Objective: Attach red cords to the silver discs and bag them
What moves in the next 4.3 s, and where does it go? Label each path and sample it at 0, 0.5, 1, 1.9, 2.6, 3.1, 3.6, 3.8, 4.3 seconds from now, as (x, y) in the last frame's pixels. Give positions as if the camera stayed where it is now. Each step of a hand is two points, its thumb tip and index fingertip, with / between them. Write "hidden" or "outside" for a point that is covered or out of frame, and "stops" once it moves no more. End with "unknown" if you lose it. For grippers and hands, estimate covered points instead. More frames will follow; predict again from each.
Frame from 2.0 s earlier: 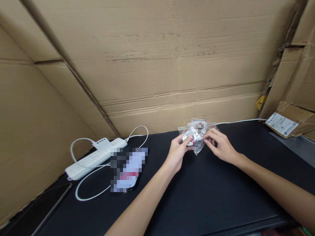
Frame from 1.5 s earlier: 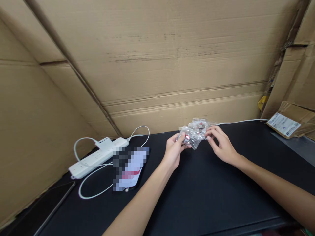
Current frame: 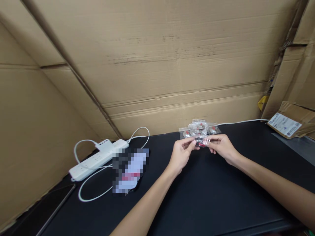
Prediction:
clear zip bag: (199, 141) (192, 141) (190, 145) (183, 156) (171, 156) stops
silver disc: (202, 141) (207, 136) (210, 141) (208, 144) (200, 149) (197, 151) stops
silver disc: (202, 141) (207, 136) (210, 141) (208, 144) (201, 149) (212, 141) (208, 151) stops
left hand: (199, 141)/(201, 138) (189, 137)/(187, 138) (188, 138)/(184, 141) (185, 152)/(182, 152) (201, 148)/(203, 147) (197, 148)/(198, 149) (198, 150)/(200, 150) (198, 153)/(201, 155) (194, 153)/(198, 157)
right hand: (203, 142)/(203, 142) (209, 135)/(212, 137) (208, 137)/(210, 141) (206, 139)/(207, 143) (200, 145)/(201, 148) (209, 142)/(207, 141) (209, 151)/(208, 154) (209, 153)/(210, 156) (213, 153)/(211, 154)

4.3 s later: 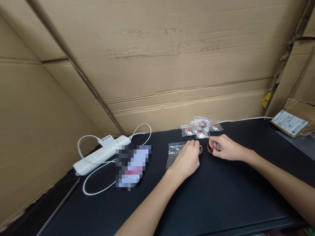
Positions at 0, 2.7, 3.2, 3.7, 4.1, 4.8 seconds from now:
silver disc: (200, 149) (201, 145) (199, 149) (195, 145) (195, 142) (206, 142)
red cord: hidden (205, 157) (205, 157) (203, 157) (203, 146) (208, 145)
red cord: (211, 150) (220, 144) (220, 144) (220, 144) hidden hidden
left hand: (196, 150)/(200, 154) (197, 151)/(205, 144) (198, 148)/(200, 145) (193, 146)/(194, 148) (197, 141)/(198, 144) (210, 144)/(213, 144)

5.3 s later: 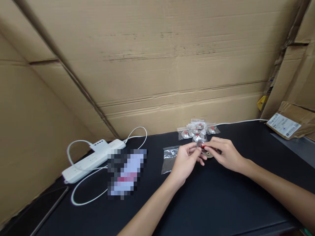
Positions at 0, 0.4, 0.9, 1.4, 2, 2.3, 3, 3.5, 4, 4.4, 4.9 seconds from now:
silver disc: (201, 146) (200, 145) (202, 147) (201, 145) (203, 146) (203, 146) (202, 149) (203, 149) (204, 148) (203, 151) (194, 154)
left hand: (206, 148)/(209, 147) (206, 146)/(208, 146) (207, 149)/(209, 146) (205, 147)/(208, 146) (207, 148)/(211, 146) (207, 148)/(210, 146) (203, 147)/(204, 146) (203, 148)/(202, 148) (199, 146)/(197, 145) (203, 148)/(203, 148) (194, 152)/(197, 152)
right hand: (208, 149)/(202, 148) (206, 147)/(200, 144) (207, 147)/(202, 146) (206, 147)/(201, 144) (207, 145)/(204, 147) (206, 146)/(203, 148) (205, 148)/(202, 147) (205, 151)/(204, 148) (201, 155)/(199, 142) (202, 157)/(200, 144) (216, 148)/(215, 147)

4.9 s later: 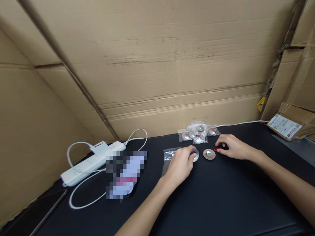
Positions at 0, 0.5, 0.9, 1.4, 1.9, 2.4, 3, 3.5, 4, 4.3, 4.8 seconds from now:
silver disc: (209, 154) (209, 154) (209, 154) (203, 154) (199, 149) (203, 146) (204, 148) (203, 148) (205, 150) (206, 156) (208, 144)
red cord: (217, 149) (212, 144) (210, 150) (207, 147) (201, 149) (205, 147) (210, 147) (206, 149) (207, 151) (204, 158) (208, 143)
left hand: (195, 153)/(198, 153) (193, 153)/(192, 153) (196, 154)/(196, 151) (202, 153)/(203, 154) (200, 148)/(204, 149) (206, 149)/(207, 148) (207, 151)/(211, 149) (203, 149)/(202, 150) (203, 149)/(203, 151) (200, 151)/(201, 153) (192, 154)/(193, 153)
right hand: (217, 149)/(216, 148) (214, 144)/(213, 146) (210, 150)/(207, 152) (206, 148)/(206, 151) (205, 149)/(198, 147) (206, 148)/(203, 150) (208, 148)/(205, 151) (207, 150)/(203, 151) (203, 157)/(201, 150) (203, 161)/(201, 156) (208, 142)/(207, 144)

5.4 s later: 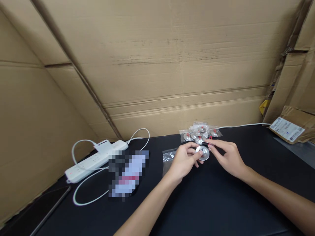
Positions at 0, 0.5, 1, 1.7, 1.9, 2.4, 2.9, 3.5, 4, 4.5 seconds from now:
silver disc: (202, 153) (201, 146) (201, 146) (201, 146) (204, 149) (203, 149) (203, 149) (202, 145) stops
silver disc: (208, 142) (203, 144) (203, 145) (202, 144) (205, 148) (204, 149) (204, 148) (204, 144) stops
red cord: (201, 154) hidden hidden (198, 148) (198, 149) (197, 149) (196, 150) (199, 147) (201, 148) (203, 151)
red cord: (211, 138) (207, 140) (208, 140) (204, 143) (206, 144) (207, 149) (207, 150) (208, 149) (207, 149) (206, 151)
left hand: (206, 151)/(203, 149) (200, 146)/(203, 145) (200, 144)/(203, 141) (199, 144)/(199, 144) (203, 146)/(202, 144) (208, 150)/(201, 145) (206, 148)/(201, 142) (203, 148)/(200, 145) (203, 147)/(202, 148) (206, 148)/(204, 150)
right hand: (210, 148)/(205, 142) (208, 152)/(200, 142) (207, 153)/(201, 141) (207, 150)/(206, 135) (208, 146)/(208, 142) (207, 150)/(207, 152) (204, 153)/(206, 152) (208, 146)/(209, 147) (208, 147)/(209, 147) (206, 150)/(208, 150)

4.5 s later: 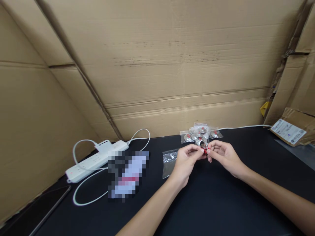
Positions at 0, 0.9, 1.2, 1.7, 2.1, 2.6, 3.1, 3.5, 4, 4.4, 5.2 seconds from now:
clear zip bag: (169, 163) (169, 163) (169, 163) (169, 163) (177, 165) (183, 162) (198, 160) (195, 165) (201, 164) (194, 167) (199, 158)
red cord: (206, 152) (206, 150) (206, 149) (207, 147) (209, 144) (203, 152) (204, 151) (207, 147) (207, 147) (205, 152) (208, 147)
left hand: (206, 149)/(205, 151) (204, 148)/(200, 144) (203, 148)/(200, 145) (202, 148)/(200, 144) (180, 138)/(181, 139) (179, 151)/(181, 151) (195, 141)/(195, 147) (200, 144)/(199, 150) (199, 146)/(203, 149) (198, 146)/(203, 145) (201, 147)/(204, 139)
right hand: (206, 151)/(208, 151) (206, 153)/(209, 151) (208, 151)/(209, 149) (208, 149)/(209, 149) (211, 145)/(211, 146) (206, 154)/(206, 153) (207, 152)/(207, 151) (209, 148)/(209, 147) (210, 148)/(209, 147) (208, 153)/(208, 152) (209, 148)/(209, 148)

